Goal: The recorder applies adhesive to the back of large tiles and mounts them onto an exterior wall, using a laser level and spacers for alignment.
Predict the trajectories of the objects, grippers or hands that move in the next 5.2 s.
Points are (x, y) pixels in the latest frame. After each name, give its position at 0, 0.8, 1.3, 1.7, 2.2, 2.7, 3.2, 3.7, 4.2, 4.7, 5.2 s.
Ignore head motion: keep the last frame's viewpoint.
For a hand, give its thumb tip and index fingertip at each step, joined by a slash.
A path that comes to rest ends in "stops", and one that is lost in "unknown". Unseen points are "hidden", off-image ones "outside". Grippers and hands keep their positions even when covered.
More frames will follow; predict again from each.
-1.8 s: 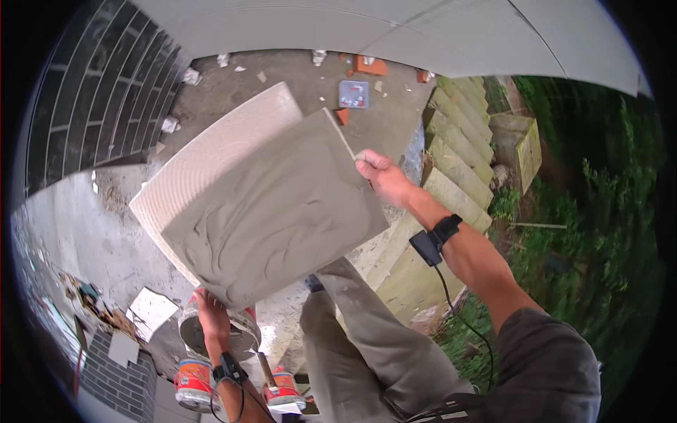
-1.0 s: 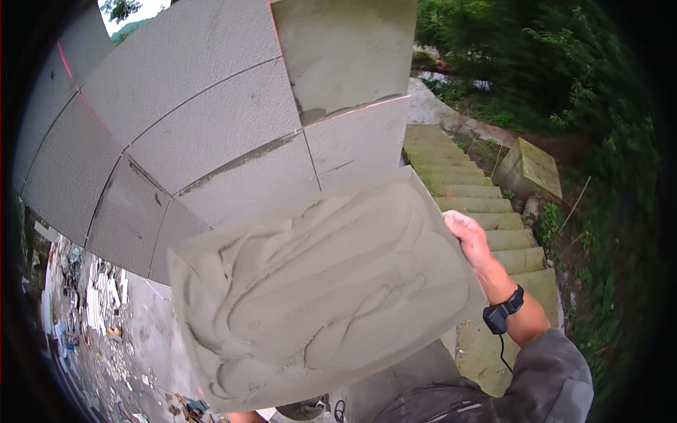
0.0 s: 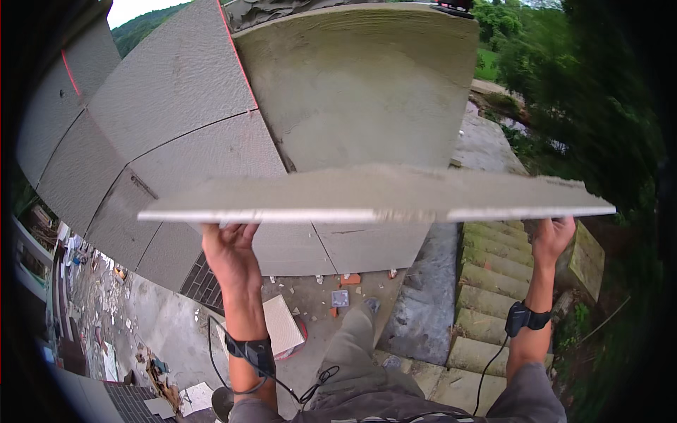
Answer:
large grey textured tile: (376, 199) (371, 127) (369, 120) (370, 121) (369, 118) (362, 114) (355, 112) (346, 116) (347, 113) (390, 108) (400, 115)
left hand: (204, 219)/(227, 203) (272, 131)/(280, 157) (271, 126)/(278, 151) (286, 128)/(281, 152) (325, 119)/(293, 112) (327, 111)/(279, 119) (312, 99)/(261, 115) (313, 96)/(260, 112) (306, 99)/(264, 107) (295, 104)/(261, 113) (288, 111)/(259, 115)
right hand: (542, 202)/(545, 196) (478, 130)/(481, 133) (469, 125)/(478, 137) (470, 128)/(479, 141) (471, 128)/(479, 142) (461, 115)/(472, 106) (440, 116)/(457, 95) (440, 115)/(458, 95) (439, 111)/(459, 90) (431, 116)/(453, 89) (427, 120)/(448, 96)

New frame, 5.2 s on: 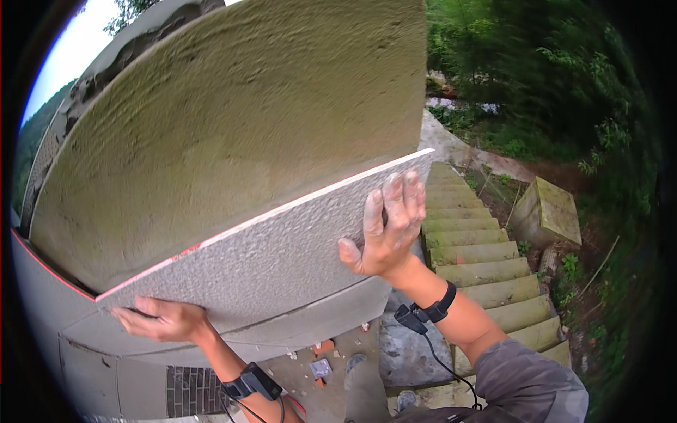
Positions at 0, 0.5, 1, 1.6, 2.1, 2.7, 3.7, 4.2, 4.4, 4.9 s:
large grey textured tile: (291, 254) (278, 259) (237, 292) (233, 289) (255, 290) (256, 286) (239, 271) (268, 274) (260, 269) (250, 269)
left hand: (138, 300)/(116, 308) (139, 300)/(115, 307) (150, 289)/(121, 290) (160, 280)/(121, 277) (151, 286)/(115, 284) (153, 284)/(114, 284) (140, 269)/(110, 271) (172, 275)/(128, 277) (161, 284)/(116, 293) (165, 280)/(120, 280)
right hand: (343, 239)/(372, 187) (345, 235)/(376, 182) (362, 210)/(370, 193) (359, 173)/(375, 190) (354, 178)/(369, 190) (352, 180)/(372, 193) unknown

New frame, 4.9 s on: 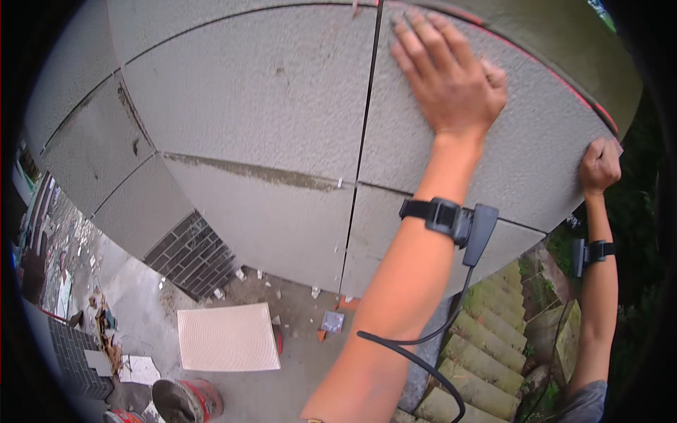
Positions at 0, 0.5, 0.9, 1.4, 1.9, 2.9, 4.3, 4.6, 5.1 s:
large grey textured tile: (508, 132) (514, 129) (508, 130) (506, 132) (503, 132) (518, 161) (520, 158) (519, 159) (527, 165)
left hand: (479, 61)/(433, 13) (473, 65)/(430, 19) (472, 48)/(423, 10) (477, 45)/(424, 13) (479, 50)/(416, 11) (464, 59)/(375, 29) (448, 63)/(366, 35) (449, 65)/(365, 35) (450, 68)/(376, 37)
right hand: (600, 136)/(598, 150) (598, 138)/(598, 152) (599, 136)/(599, 152) (599, 136)/(598, 151) (599, 137)/(596, 150) (582, 196)/(584, 212) (529, 238)/(541, 241) (531, 238)/(541, 241) (563, 207)/(562, 207)

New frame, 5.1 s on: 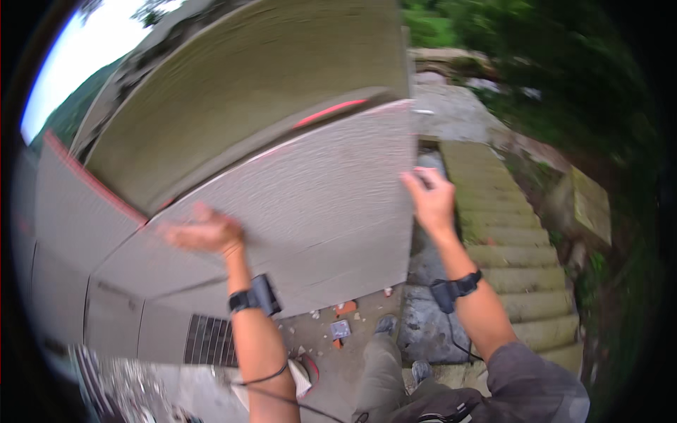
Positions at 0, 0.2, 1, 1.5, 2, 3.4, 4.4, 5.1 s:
large grey textured tile: (307, 201) (308, 195) (297, 197) (292, 197) (296, 206) (293, 198) (313, 199) (318, 196)
left hand: (202, 203)/(163, 224) (206, 200)/(167, 223) (163, 229)/(157, 212) (165, 229)/(159, 211) (164, 231)/(157, 212) (157, 225)/(157, 210) (161, 216)/(153, 224) (159, 218)/(152, 223)
right hand: (407, 177)/(414, 172) (412, 167)/(416, 169) (415, 163)/(420, 172) (419, 162)/(423, 172) (416, 164)/(420, 172) (423, 161)/(424, 169) (413, 160)/(419, 183) (410, 162)/(417, 185)

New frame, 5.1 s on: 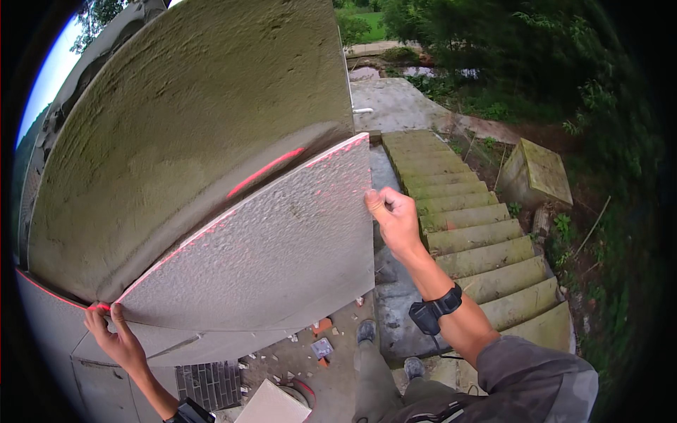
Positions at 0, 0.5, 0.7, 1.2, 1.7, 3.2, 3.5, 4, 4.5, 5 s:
large grey textured tile: (270, 243) (248, 251) (248, 251) (248, 251) (248, 251) (248, 251) (248, 251) (248, 251) (248, 251) (276, 261)
small tile shim: hidden hidden hidden hidden hidden hidden hidden hidden (381, 345) (397, 243)
left hand: (113, 304)/(108, 309) (113, 339)/(108, 338) (172, 395)/(180, 407) outside outside (362, 419)/(358, 420) (359, 419)/(356, 421) outside outside (342, 202)/(353, 175)
right hand: (367, 191)/(377, 213) (420, 231)/(427, 232) (458, 271)/(465, 272) (428, 333)/(425, 328) (400, 374)/(405, 368) (309, 327)/(312, 325) (308, 328)/(311, 326) (307, 338)/(309, 337) (382, 350)/(382, 349) (394, 247)/(393, 250)

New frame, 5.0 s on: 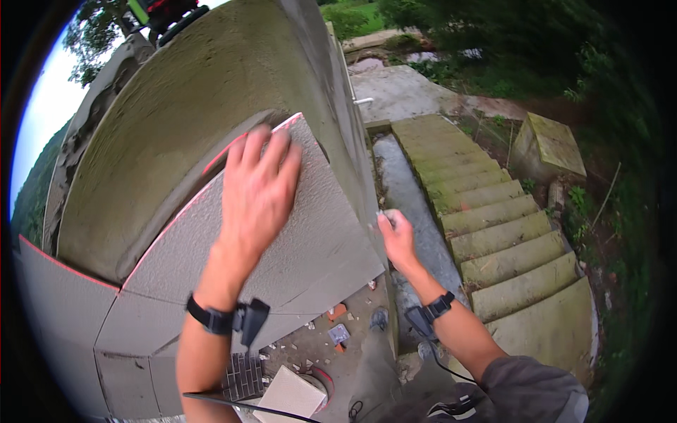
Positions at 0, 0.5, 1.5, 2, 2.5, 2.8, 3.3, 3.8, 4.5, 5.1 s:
large grey textured tile: (259, 233) (263, 219) (257, 224) (260, 223) (255, 223) (256, 219) (214, 232) stops
small tile shim: (381, 215) (357, 226) (346, 219) (359, 211) (357, 206) (378, 204) (375, 170) (364, 190) (370, 194) (369, 201)
left hand: (292, 171)/(295, 147) (310, 134)/(301, 128) (292, 127)/(296, 121) (290, 191)/(291, 177) (299, 251)/(294, 264) (301, 251)/(295, 265) (284, 252)/(269, 256) (239, 267)/(220, 273) (224, 274)/(205, 285) (234, 291)/(220, 308)
right hand: (377, 219)/(378, 222) (354, 224)/(357, 224) (347, 225)/(349, 223) (354, 212)/(362, 210) (357, 211)/(362, 208) (371, 206)/(378, 205) (382, 180)/(382, 168) (363, 188)/(375, 185) (369, 192)/(377, 188) (368, 199)/(378, 196)

